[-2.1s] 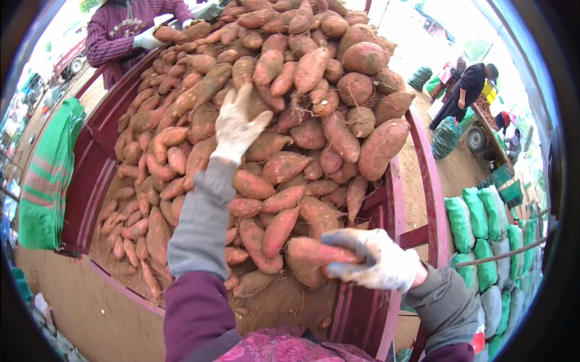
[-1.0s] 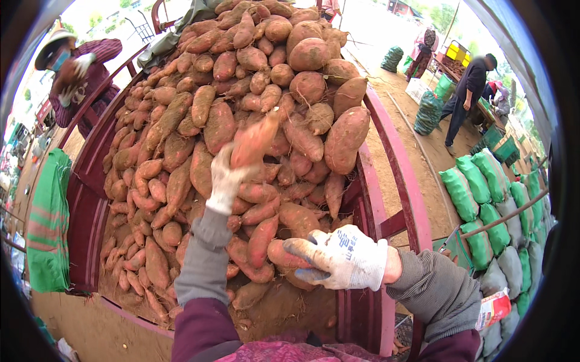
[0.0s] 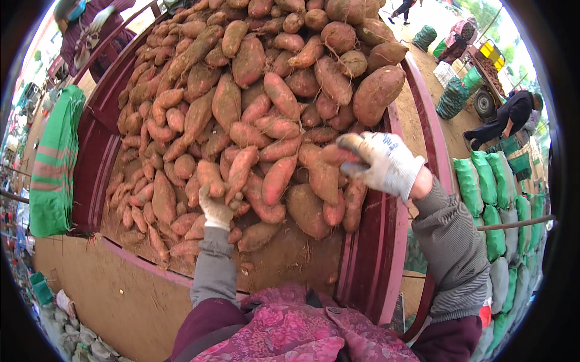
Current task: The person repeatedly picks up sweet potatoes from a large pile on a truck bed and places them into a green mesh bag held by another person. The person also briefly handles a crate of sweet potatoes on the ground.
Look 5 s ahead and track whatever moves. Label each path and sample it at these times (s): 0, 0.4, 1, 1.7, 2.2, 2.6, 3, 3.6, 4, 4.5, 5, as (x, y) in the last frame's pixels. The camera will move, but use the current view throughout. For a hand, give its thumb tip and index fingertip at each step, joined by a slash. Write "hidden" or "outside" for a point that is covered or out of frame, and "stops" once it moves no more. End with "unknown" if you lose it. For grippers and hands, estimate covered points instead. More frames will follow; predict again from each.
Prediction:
reddish sweet potato: (339, 154) (353, 171) hidden hidden (336, 184) (330, 217) (409, 250) (461, 270) (415, 288) hidden hidden
small orange sweet potato: (210, 177) (174, 185) (169, 182) (169, 182) (169, 182) (169, 182) (169, 182) (169, 182) hidden hidden hidden
reddish sweet potato: hidden hidden hidden (259, 86) (219, 195) (322, 229) (338, 256) hidden hidden hidden hidden
left hand: (204, 183)/(226, 185) (186, 196)/(170, 191) (293, 104)/(277, 91) (294, 106)/(277, 97) (262, 201)/(245, 178) (337, 235)/(342, 224) (346, 285)/(344, 258) (269, 319)/(269, 310) (227, 329)/(228, 327) (218, 333)/(222, 331) (323, 329)/(306, 296)
right hand: (347, 166)/(346, 144) (362, 178)/(358, 161) (366, 208)/(365, 203) (369, 203)/(370, 202) (347, 174)/(346, 167) (335, 194)/(325, 194) (364, 295)/(300, 232) (477, 266)/(466, 260) (424, 278)/(418, 288) (425, 269)/(420, 269) (377, 315)/(375, 318)

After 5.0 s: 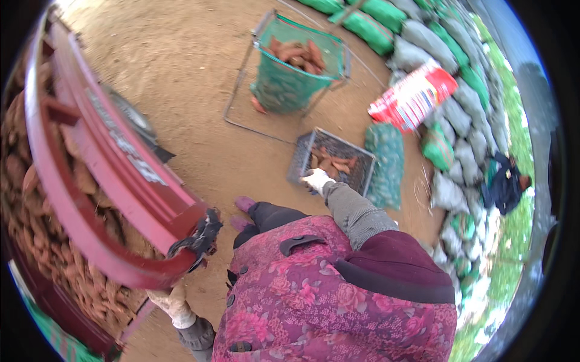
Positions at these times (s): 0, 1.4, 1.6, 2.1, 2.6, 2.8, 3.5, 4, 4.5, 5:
slender orange sweet potato: (257, 105) (257, 105) (258, 106) (251, 123) hidden hidden hidden hidden hidden hidden
left hand: (178, 278)/(144, 261) (234, 188)/(231, 195) (234, 194)/(232, 200) (215, 221)/(217, 223) (189, 268)/(191, 250) (181, 257)/(181, 237) (192, 288)/(189, 281) (194, 323)/(192, 317) (162, 293)/(162, 287) (138, 272)/(139, 265)
right hand: (298, 179)/(302, 181) (259, 121)/(258, 112) (256, 119)/(254, 115) (274, 130)/(269, 133) (302, 37)/(294, 40) (245, 59)/(236, 62) (161, 258)/(132, 252) (151, 281)/(125, 276) (101, 272)/(85, 245) (93, 271)/(78, 245)

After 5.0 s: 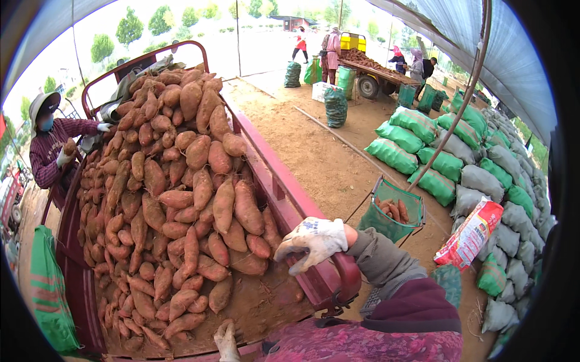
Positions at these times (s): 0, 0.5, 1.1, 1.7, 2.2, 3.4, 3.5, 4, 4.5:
left hand: (232, 324)/(232, 321) (230, 309)/(233, 308) (248, 307)/(249, 308) (267, 321)/(250, 304) (251, 311)/(250, 307) (262, 303)/(260, 302) (261, 304)/(259, 304) (241, 308)/(242, 308) (214, 213)/(200, 206)
right hand: (295, 274)/(282, 257) (276, 258)/(269, 246) (245, 259)/(237, 252) (241, 261)/(216, 250) (242, 260)/(233, 250) (259, 259)/(245, 256) (260, 264)/(243, 260) (282, 283)/(277, 278) (268, 285)/(269, 281)

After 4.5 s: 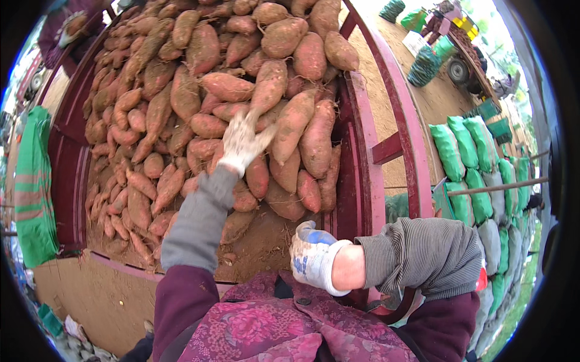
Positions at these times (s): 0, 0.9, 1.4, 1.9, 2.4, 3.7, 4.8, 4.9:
plump pointed sweet potato: (269, 86) (272, 83) (270, 81) (235, 195) (270, 229) (256, 238) stops
long red sweet potato: (218, 159) (218, 159) (218, 159) (218, 159) (218, 159) (218, 159) (193, 200) (190, 195)
left hand: (275, 128)/(257, 109) (274, 115)/(276, 105) (280, 104)/(252, 74) (255, 222)/(216, 200) (274, 255)/(250, 226) (183, 197)/(167, 185) (208, 246)/(189, 223) (206, 239)/(185, 219)
right hand: (312, 270)/(313, 262) (301, 262)/(298, 252) (298, 251)/(295, 244) (308, 251)/(302, 240) (309, 245)/(301, 231) (320, 237)/(301, 215) (275, 230)/(247, 216) (279, 230)/(252, 215)

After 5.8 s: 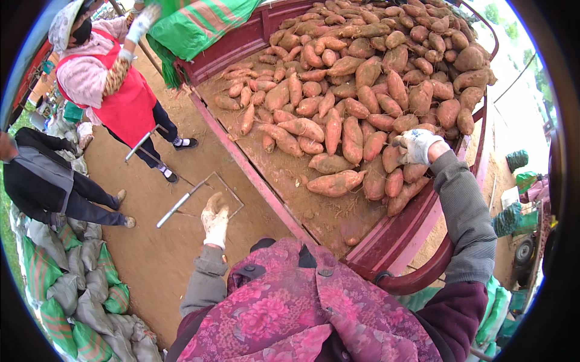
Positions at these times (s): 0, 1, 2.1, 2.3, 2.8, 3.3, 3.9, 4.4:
small sweet potato with damaged tip: (268, 142) (268, 142) (268, 142) (272, 151) (263, 172) (273, 169) (274, 174) (279, 166)
left hand: (226, 211)/(220, 194) (207, 211)/(201, 198) (244, 237)/(240, 229) (247, 218)/(246, 217) (250, 158)/(268, 166) (262, 162)/(279, 171) (264, 167)/(284, 182) (270, 166)/(288, 173)
right hand: (403, 161)/(397, 144) (303, 254)/(309, 243) (265, 152)/(264, 149) (285, 157)/(283, 152) (281, 179)/(275, 172) (277, 179)/(279, 164) (293, 165)/(284, 166) (294, 165)/(294, 158)

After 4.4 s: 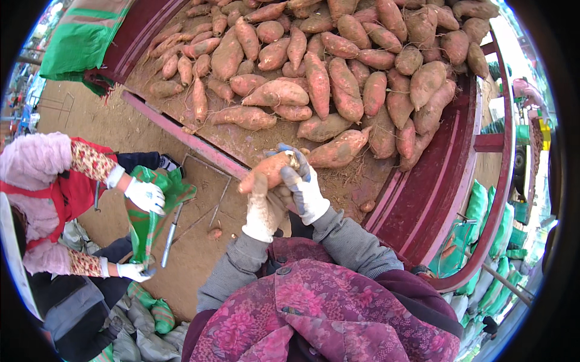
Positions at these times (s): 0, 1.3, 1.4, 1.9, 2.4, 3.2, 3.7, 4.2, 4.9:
small sweet potato with damaged tip: (267, 172) (276, 167) (279, 146) (288, 138) stops
large pale sweet potato: (428, 83) (428, 83) (428, 83) (423, 92) (282, 127) (223, 189) (132, 235) hidden hidden
thick reddish sweet potato: (345, 89) (345, 89) (345, 89) (345, 89) (345, 89) (239, 150) (130, 212) hidden hidden
left hand: (255, 177)/(279, 169) (283, 165)/(274, 152) (282, 153)/(269, 139) (281, 143)/(270, 130) (251, 126)/(281, 119) (194, 200)/(212, 165) (121, 245)/(121, 217) (124, 216)/(136, 208) (245, 141)/(236, 118)
right hand: (287, 166)/(281, 147) (391, 117)/(401, 109) (411, 104)/(427, 99) (416, 104)/(432, 100) (316, 120)/(324, 95) (239, 195)/(246, 147) (218, 244)/(213, 218) (298, 177)/(301, 160) (287, 109)/(285, 77)

